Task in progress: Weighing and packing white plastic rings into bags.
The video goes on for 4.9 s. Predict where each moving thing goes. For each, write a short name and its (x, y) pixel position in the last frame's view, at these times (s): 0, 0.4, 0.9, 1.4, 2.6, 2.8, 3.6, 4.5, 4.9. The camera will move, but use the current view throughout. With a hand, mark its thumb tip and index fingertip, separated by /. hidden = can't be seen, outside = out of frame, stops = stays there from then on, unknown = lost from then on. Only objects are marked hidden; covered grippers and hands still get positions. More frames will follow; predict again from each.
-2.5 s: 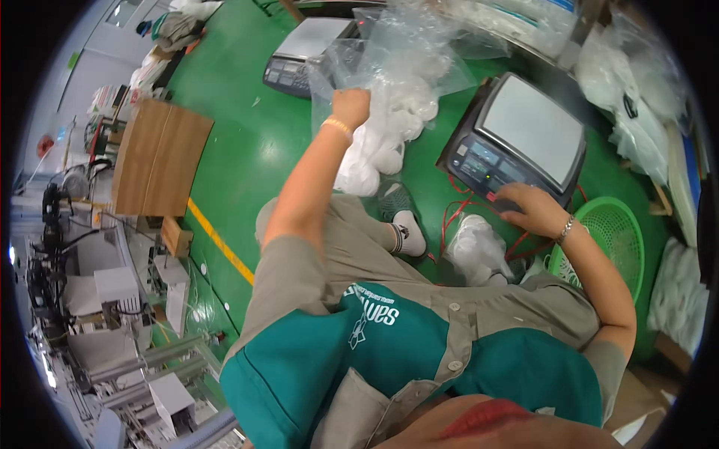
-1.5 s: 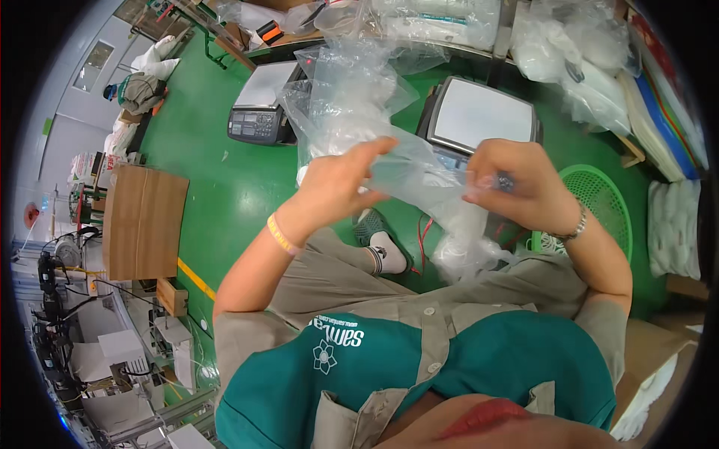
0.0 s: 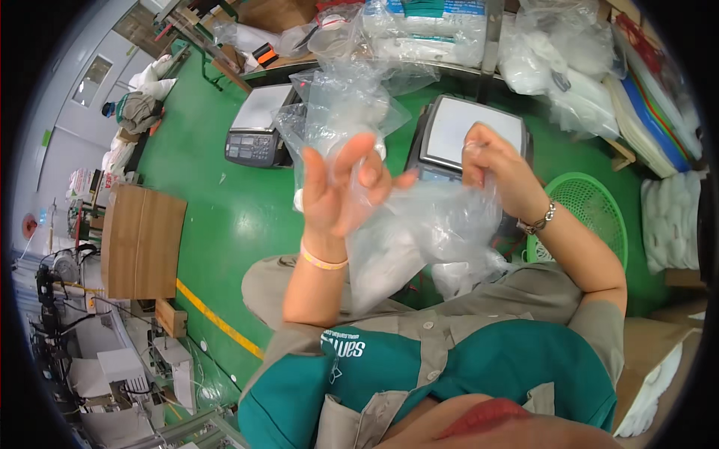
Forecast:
clear bag of white rings: (410, 233) (464, 243) (469, 222) (487, 232) (468, 208) (441, 222) (428, 275) (404, 277) (404, 277)
clear bag of white rings: (341, 188) (341, 188) (341, 188) (341, 188) (341, 188) (341, 188) (341, 188) (383, 224) (430, 232)
left hand: (323, 169)/(394, 148) (454, 226)/(468, 228) (436, 197)/(436, 171) (420, 198)/(406, 195) (412, 204)/(412, 174) (387, 208)/(400, 186) (379, 183)/(378, 169) (398, 235)/(397, 189) (381, 261)/(367, 260)
right hand: (473, 152)/(472, 154) (456, 210)/(450, 205) (447, 235)/(441, 203) (445, 213)/(426, 223) (458, 250)/(442, 163) (448, 260)/(424, 177) (477, 269)/(454, 248) (433, 227)/(421, 231) (491, 144)/(469, 162)

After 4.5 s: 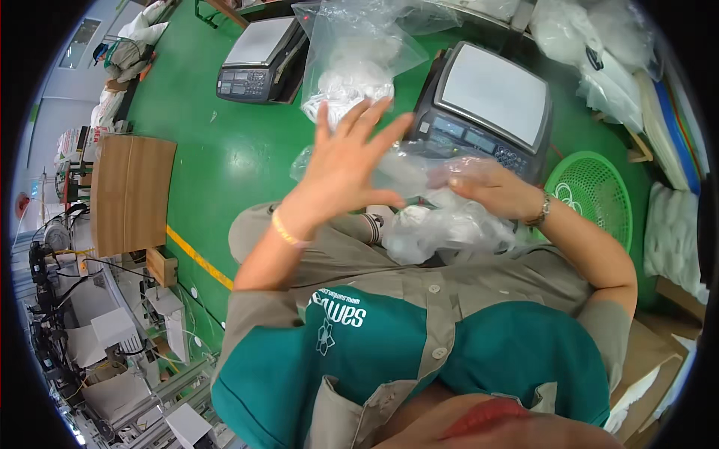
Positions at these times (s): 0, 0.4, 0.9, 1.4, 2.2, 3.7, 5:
clear bag of white rings: (395, 177) (456, 194) (458, 224) (463, 235) (454, 185) (448, 153) (451, 226)
left hand: (409, 188)/(414, 137) (387, 218)/(371, 214) (484, 202)/(499, 160) (487, 212)/(488, 200) (470, 198)/(467, 172) (457, 140)/(475, 122) (405, 80)/(411, 56)
right hand: (451, 186)/(435, 187) (532, 106)/(504, 120) (508, 175)/(509, 164) (489, 172)/(475, 163) (470, 192)/(461, 153) (461, 209)/(455, 123) (483, 194)/(476, 174)

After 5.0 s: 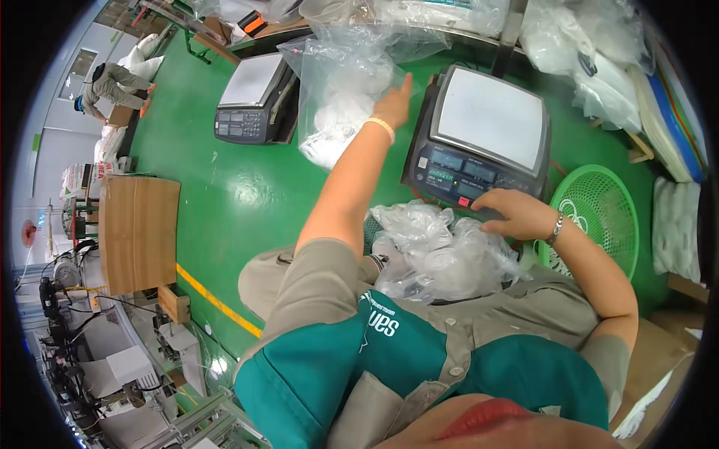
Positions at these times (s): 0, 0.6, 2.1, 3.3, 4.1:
clear bag of white rings: (329, 143) (339, 125) (617, 388) (556, 356) (520, 313)
left hand: (403, 112)/(407, 86) (401, 104)/(403, 95) (514, 224)/(543, 129) (517, 220)/(549, 210) (514, 199)/(516, 212)
right hand: (486, 230)/(478, 209) (489, 231)/(483, 213) (682, 229)/(648, 238) (521, 150)/(504, 157) (517, 201)/(504, 187)

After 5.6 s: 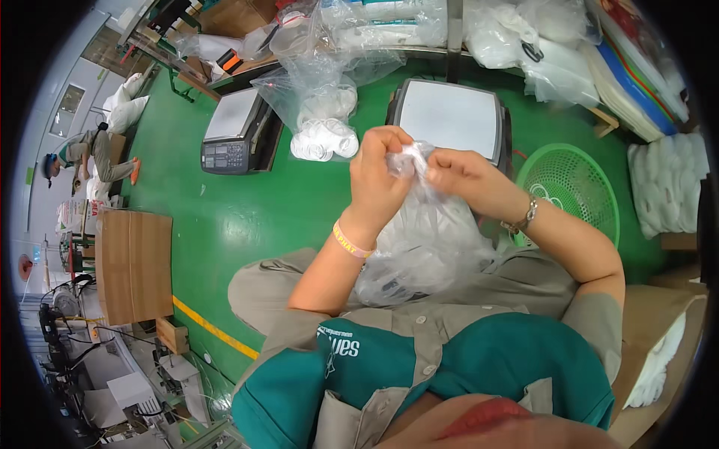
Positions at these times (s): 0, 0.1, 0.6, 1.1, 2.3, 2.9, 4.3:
clear bag of white rings: (421, 224) (426, 224) (426, 221) (427, 205) (445, 213) (449, 223) hidden
clear bag of white rings: (324, 138) (324, 138) (324, 138) (324, 138) (330, 134) (371, 192) (432, 224)
left hand: (411, 161)/(397, 147) (425, 173)/(409, 161) (362, 198)/(344, 199) (419, 163)/(430, 162) (323, 105)/(319, 104) (333, 201)/(342, 162) (435, 233)/(448, 221)
right hand: (430, 174)/(433, 181) (437, 156)/(436, 182) (459, 196)/(474, 203) (444, 225)/(439, 141) (464, 205)/(452, 185) (440, 186)/(452, 174) (433, 209)/(434, 189)

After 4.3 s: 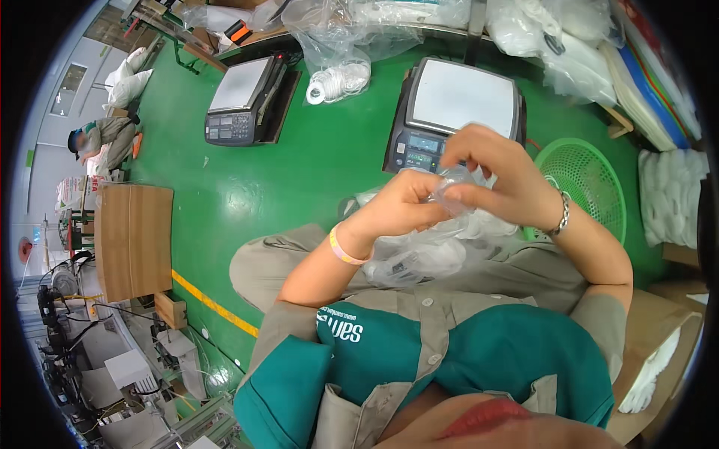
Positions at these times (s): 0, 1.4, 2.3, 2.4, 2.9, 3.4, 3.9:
clear bag of white rings: (449, 208) (457, 209) (438, 204) (435, 197) (420, 187) (418, 182) (454, 198)
left hand: (452, 217)/(465, 206) (426, 185)/(429, 170) (409, 197)/(385, 204) (389, 205)/(362, 214) (413, 164)/(409, 140) (461, 185)/(469, 174) (395, 144)/(395, 124)
right hand: (453, 192)/(456, 172) (438, 200)/(434, 178) (475, 163)/(485, 168) (485, 156)/(492, 163) (445, 220)/(435, 133) (440, 201)/(430, 185) (485, 216)/(455, 196)

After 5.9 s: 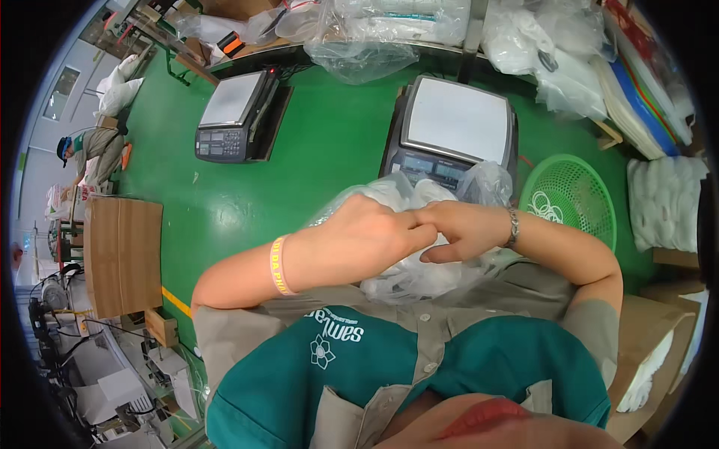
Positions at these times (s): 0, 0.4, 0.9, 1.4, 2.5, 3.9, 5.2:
clear bag of white rings: (376, 208) (400, 216) (402, 204) (395, 206) (415, 231) (417, 245) (423, 226)
left hand: (396, 239)/(407, 233) (315, 229)/(325, 216) (280, 186)/(259, 188) (269, 179)/(276, 169) (332, 173)/(409, 157) (411, 206)/(413, 195) (414, 192)/(407, 193)
right hand: (427, 255)/(402, 226) (469, 211)/(453, 202) (531, 159)/(547, 157) (508, 181)/(502, 173) (476, 144)/(478, 154) (433, 219)/(410, 188) (463, 257)/(445, 145)

